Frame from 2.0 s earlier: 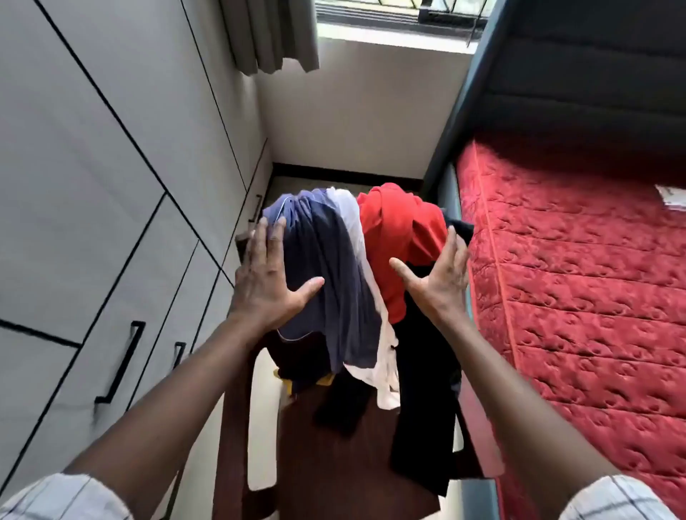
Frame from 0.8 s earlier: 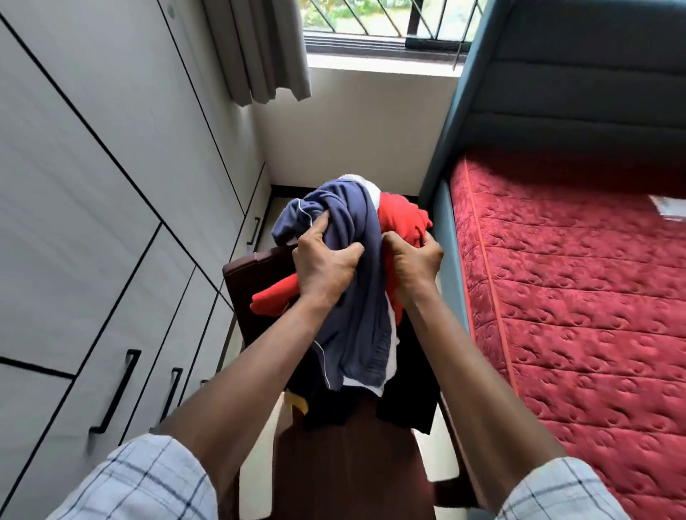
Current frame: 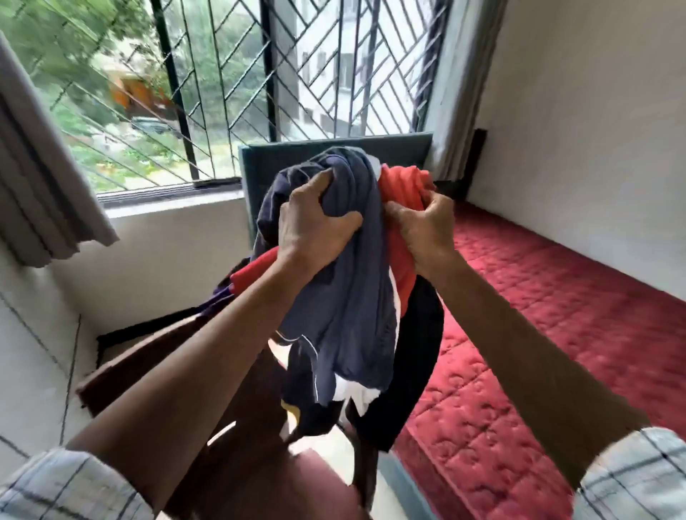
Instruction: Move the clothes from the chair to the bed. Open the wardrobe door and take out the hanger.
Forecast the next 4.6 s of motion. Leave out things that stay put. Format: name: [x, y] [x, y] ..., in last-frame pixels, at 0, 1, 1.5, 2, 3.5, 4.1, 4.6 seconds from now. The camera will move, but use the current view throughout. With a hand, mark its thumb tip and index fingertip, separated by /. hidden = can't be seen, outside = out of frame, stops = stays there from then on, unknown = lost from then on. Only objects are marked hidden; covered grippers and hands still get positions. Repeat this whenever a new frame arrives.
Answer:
pile of mixed clothes: [348, 273] [572, 359] [531, 377] [539, 354] hidden hidden hidden
dark navy trousers: [409, 354] [653, 382] [605, 405] [603, 366] hidden hidden hidden
left hand: [359, 214]/[349, 180] [549, 323]/[555, 311] [518, 373]/[523, 367] [519, 359]/[522, 338] unknown
right hand: [385, 205]/[393, 201] [596, 332]/[582, 317] [547, 395]/[541, 374] [552, 364]/[558, 340] outside unknown

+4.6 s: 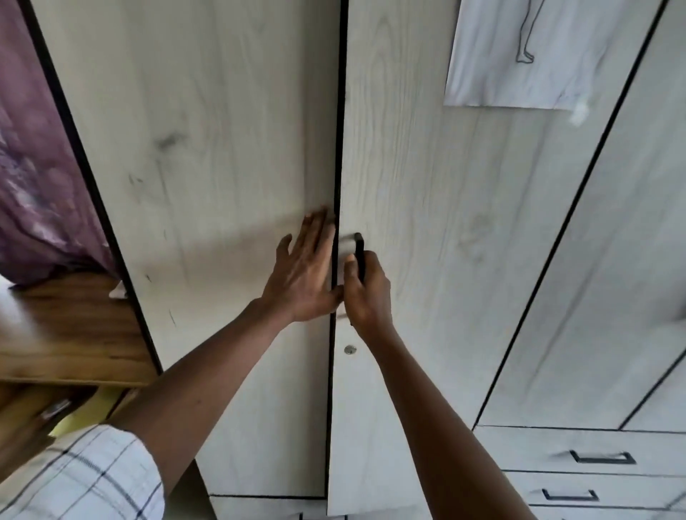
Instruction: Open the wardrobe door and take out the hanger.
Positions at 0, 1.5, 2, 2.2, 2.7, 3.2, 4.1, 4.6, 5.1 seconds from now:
pale wood wardrobe door: [456, 236] outside stops
pale wood wardrobe door: [209, 225] [209, 225] [209, 225] [205, 213] [134, 239] outside outside stops
left hand: [348, 278]/[329, 217] [660, 415]/[657, 335] [314, 261]/[309, 207] [318, 265]/[311, 206] [253, 310]/[184, 242] outside [66, 361]/[23, 309] [288, 313]/[290, 298] [314, 267]/[309, 244]
right hand: [353, 257]/[348, 268] outside [323, 214]/[341, 223] [319, 207]/[322, 220] [248, 313]/[244, 342] outside [94, 369]/[112, 305] [321, 298]/[319, 284] [345, 267]/[349, 257]

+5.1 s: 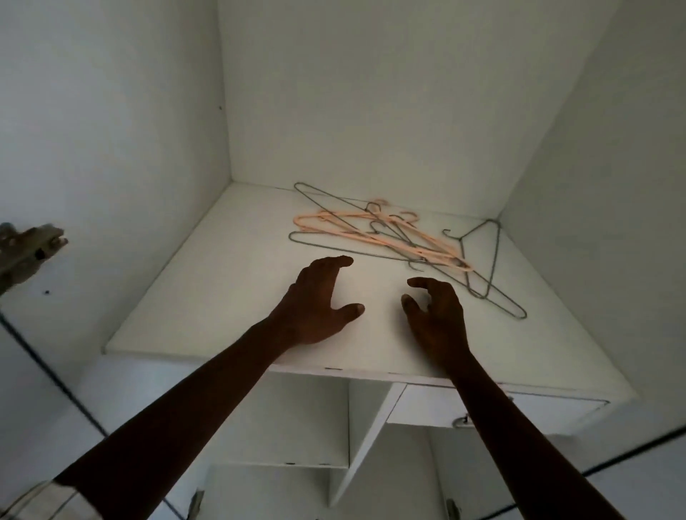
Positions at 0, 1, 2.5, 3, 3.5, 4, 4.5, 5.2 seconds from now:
bunch of peach plastic and wire hangers: [391, 238] [376, 204] [346, 250] [351, 253] [355, 253] [367, 258] [400, 258] [413, 259]
left hand: [361, 306]/[350, 259] [370, 220]/[368, 222] [322, 208]/[328, 208] [331, 222]/[327, 217] [330, 220]/[326, 212] [338, 214]/[341, 215] [378, 217]/[379, 218] [394, 218]/[397, 221]
right hand: [404, 300]/[410, 282] [398, 215]/[403, 222] [396, 261]/[390, 258] [387, 250]/[381, 240] [418, 287]/[427, 281] [437, 301]/[436, 283] [472, 262]/[486, 262] [468, 238]/[454, 236]

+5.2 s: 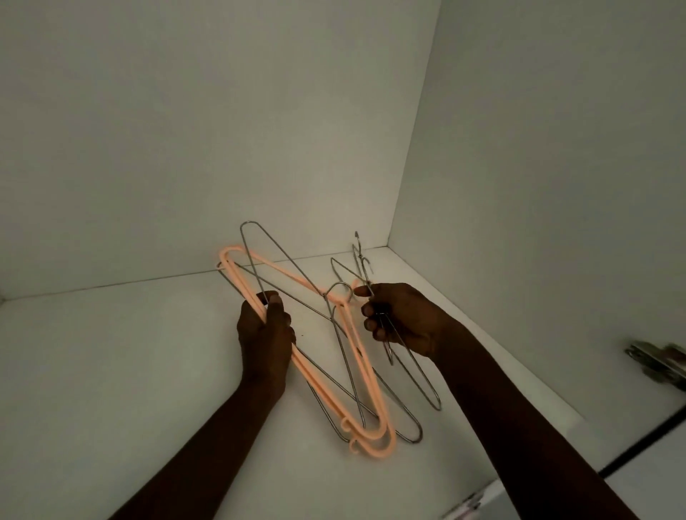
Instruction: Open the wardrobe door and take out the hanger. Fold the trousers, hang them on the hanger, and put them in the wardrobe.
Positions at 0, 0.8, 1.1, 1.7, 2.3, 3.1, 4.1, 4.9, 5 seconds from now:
bunch of peach plastic and wire hangers: [316, 338] outside hidden hidden hidden hidden hidden hidden hidden
left hand: [276, 298]/[281, 303] outside unknown
right hand: [371, 297]/[355, 297] outside unknown

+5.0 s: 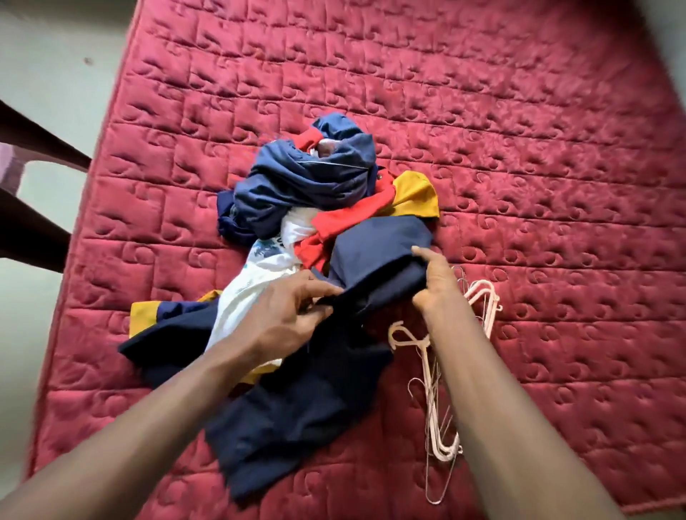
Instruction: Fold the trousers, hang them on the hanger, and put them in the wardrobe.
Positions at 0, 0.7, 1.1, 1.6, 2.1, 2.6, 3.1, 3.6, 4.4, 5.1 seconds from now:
dark navy trousers: [338, 332] [218, 440] hidden hidden hidden hidden hidden hidden hidden [271, 503]

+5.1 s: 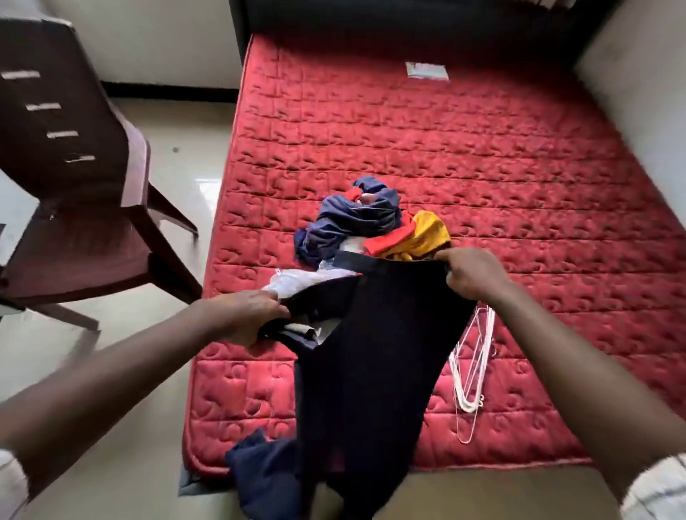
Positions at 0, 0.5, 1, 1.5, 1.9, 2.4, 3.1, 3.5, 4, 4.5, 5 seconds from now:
dark navy trousers: [364, 391] [341, 348] [345, 346] [345, 349] [347, 324] [341, 337] [340, 344] [340, 346] stops
left hand: [262, 335]/[282, 327] [334, 269]/[318, 260] [301, 279]/[303, 271] [308, 271]/[313, 267] [325, 246]/[323, 234] [326, 278]/[330, 276] [335, 303]/[344, 300] [335, 307]/[338, 304] [338, 307]/[336, 304] [341, 317]/[340, 316] [333, 312]/[336, 313]
right hand: [451, 271]/[431, 258] [415, 282]/[421, 286] [417, 284]/[418, 278] [399, 298]/[391, 291] [419, 259]/[412, 255] [400, 262]/[399, 244] [339, 312]/[346, 310] [339, 317]/[343, 314] [344, 318]/[346, 312] [340, 325]/[347, 317] [336, 324]/[344, 321]

